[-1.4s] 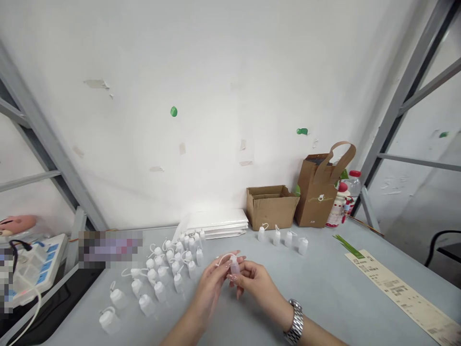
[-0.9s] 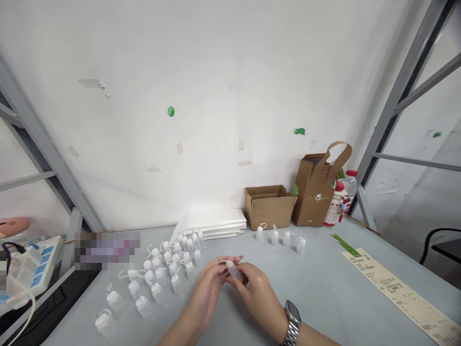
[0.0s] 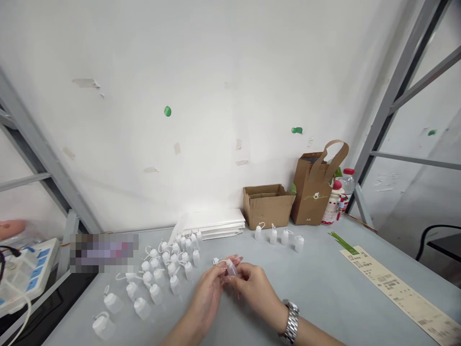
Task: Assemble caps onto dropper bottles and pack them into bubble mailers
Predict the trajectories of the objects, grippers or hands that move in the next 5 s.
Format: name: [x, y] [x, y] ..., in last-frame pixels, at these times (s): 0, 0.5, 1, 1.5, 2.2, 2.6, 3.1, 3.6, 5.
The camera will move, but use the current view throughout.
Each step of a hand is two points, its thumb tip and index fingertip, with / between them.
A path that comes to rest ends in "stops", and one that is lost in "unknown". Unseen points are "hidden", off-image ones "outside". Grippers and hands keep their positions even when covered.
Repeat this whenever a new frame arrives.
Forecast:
small translucent dropper bottle: [231, 269] [230, 269] [232, 275] [232, 281] [234, 269] [234, 267] [218, 257] [216, 264] [231, 274]
white nozzle cap: [215, 260] [215, 260] [215, 260] [215, 260] [215, 260] [215, 260] hidden hidden [239, 268]
left hand: [227, 265]/[236, 258] [225, 265]/[234, 257] [225, 264]/[234, 253] [227, 265]/[235, 255] [230, 265]/[235, 255] [227, 265]/[235, 254] [217, 253]/[215, 242] [216, 255]/[220, 247] [226, 284]/[249, 279]
right hand: [226, 277]/[230, 285] [227, 276]/[230, 286] [231, 274]/[231, 290] [233, 279]/[225, 293] [232, 272]/[236, 274] [230, 275]/[237, 279] [230, 266]/[225, 262] [217, 258]/[213, 262] [240, 268]/[233, 270]

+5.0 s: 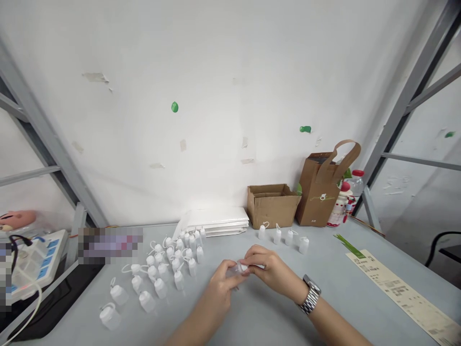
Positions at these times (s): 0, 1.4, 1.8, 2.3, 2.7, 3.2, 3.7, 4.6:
left hand: [230, 282]/[252, 277] [222, 286]/[244, 287] [222, 281]/[243, 285] [220, 285]/[245, 281] [220, 286]/[245, 282] [222, 283]/[245, 280] [221, 285]/[244, 282] [221, 281]/[240, 282]
right hand: [244, 266]/[237, 268] [242, 258]/[245, 270] [244, 264]/[243, 266] [241, 259]/[247, 270] [244, 263]/[241, 266] [241, 259]/[244, 271] [242, 263]/[243, 269] [245, 245]/[251, 258]

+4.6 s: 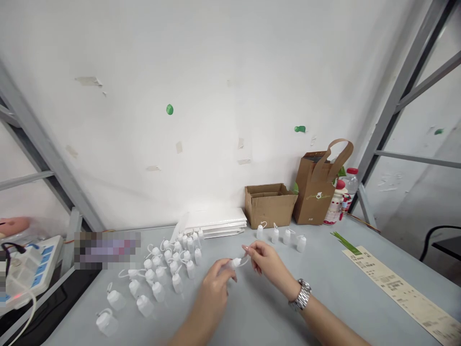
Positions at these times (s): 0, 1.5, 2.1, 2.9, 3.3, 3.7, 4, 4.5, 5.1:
left hand: [219, 282]/[239, 282] [231, 270]/[238, 257] stops

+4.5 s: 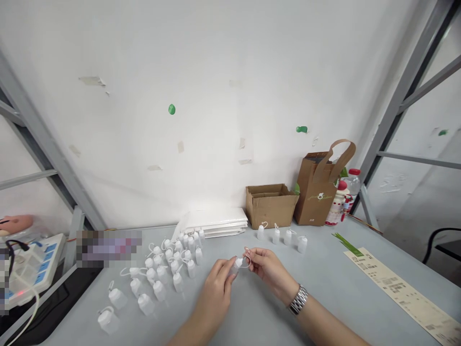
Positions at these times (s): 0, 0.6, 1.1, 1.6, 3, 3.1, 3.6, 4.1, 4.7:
small translucent dropper bottle: [234, 269] [235, 269] [234, 268] [234, 269] [236, 271] [235, 272] [242, 235] hidden hidden
white nozzle cap: [238, 262] [239, 262] [238, 261] [238, 263] [239, 264] [239, 265] [244, 228] hidden hidden
right hand: [246, 249]/[247, 260] [244, 249]/[245, 259] [245, 247]/[246, 258] [244, 250]/[244, 259] [242, 253]/[243, 264] [241, 254]/[243, 265] [244, 221]/[245, 230] [224, 222]/[226, 216] [220, 205]/[218, 207]

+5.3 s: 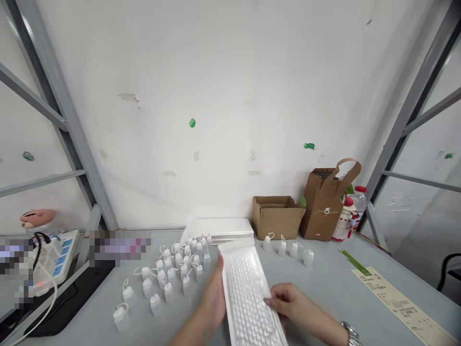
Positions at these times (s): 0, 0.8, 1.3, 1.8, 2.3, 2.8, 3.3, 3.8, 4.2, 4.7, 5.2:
small translucent dropper bottle: [267, 244] [265, 248] [257, 259] hidden hidden hidden hidden hidden hidden hidden hidden
white nozzle cap: [267, 238] [272, 246] [259, 253] hidden hidden hidden hidden hidden hidden hidden hidden
small translucent dropper bottle: [282, 248] [282, 248] [282, 248] [282, 248] [282, 248] [273, 241] [268, 250] [269, 254] [259, 260] hidden hidden
small translucent dropper bottle: [294, 250] [294, 250] [294, 250] [294, 250] [294, 250] [294, 250] [294, 250] [294, 250] [294, 250] [283, 244] [264, 250]
white bubble mailer: [249, 298] [243, 300] [246, 304] [243, 306] [243, 306] [245, 304] [247, 308] [249, 307] [245, 305] stops
left hand: [223, 254]/[239, 257] [246, 277]/[242, 274] [249, 277]/[246, 275] [239, 265]/[243, 273] [236, 265]/[240, 274] [233, 263]/[237, 269] [240, 266]/[245, 276] [244, 269]/[250, 280] [242, 268]/[247, 278] [235, 263]/[240, 272] [239, 265]/[245, 275]
right hand: [264, 292]/[279, 309] [269, 249]/[268, 241] [260, 256]/[256, 244] [253, 257]/[253, 268] [249, 267]/[250, 278] [269, 243]/[265, 229] [270, 245]/[263, 244] [269, 250]/[264, 249] [251, 258]/[254, 270] [274, 242]/[272, 238] [270, 242]/[267, 246]

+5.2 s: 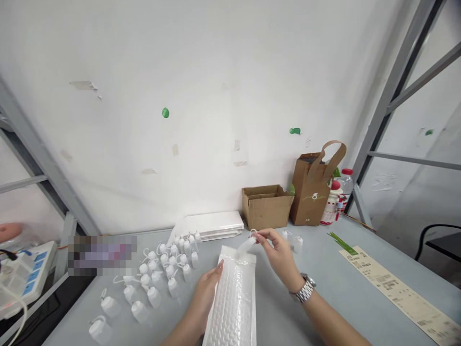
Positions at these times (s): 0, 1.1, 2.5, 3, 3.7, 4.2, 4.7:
white bubble mailer: [233, 301] [229, 297] hidden [371, 263] [367, 263] stops
white bubble mailer: [210, 221] [210, 221] [210, 221] [210, 221] [210, 221] [210, 221] [214, 205]
right hand: [257, 234]/[255, 237] [243, 249]/[244, 241] unknown

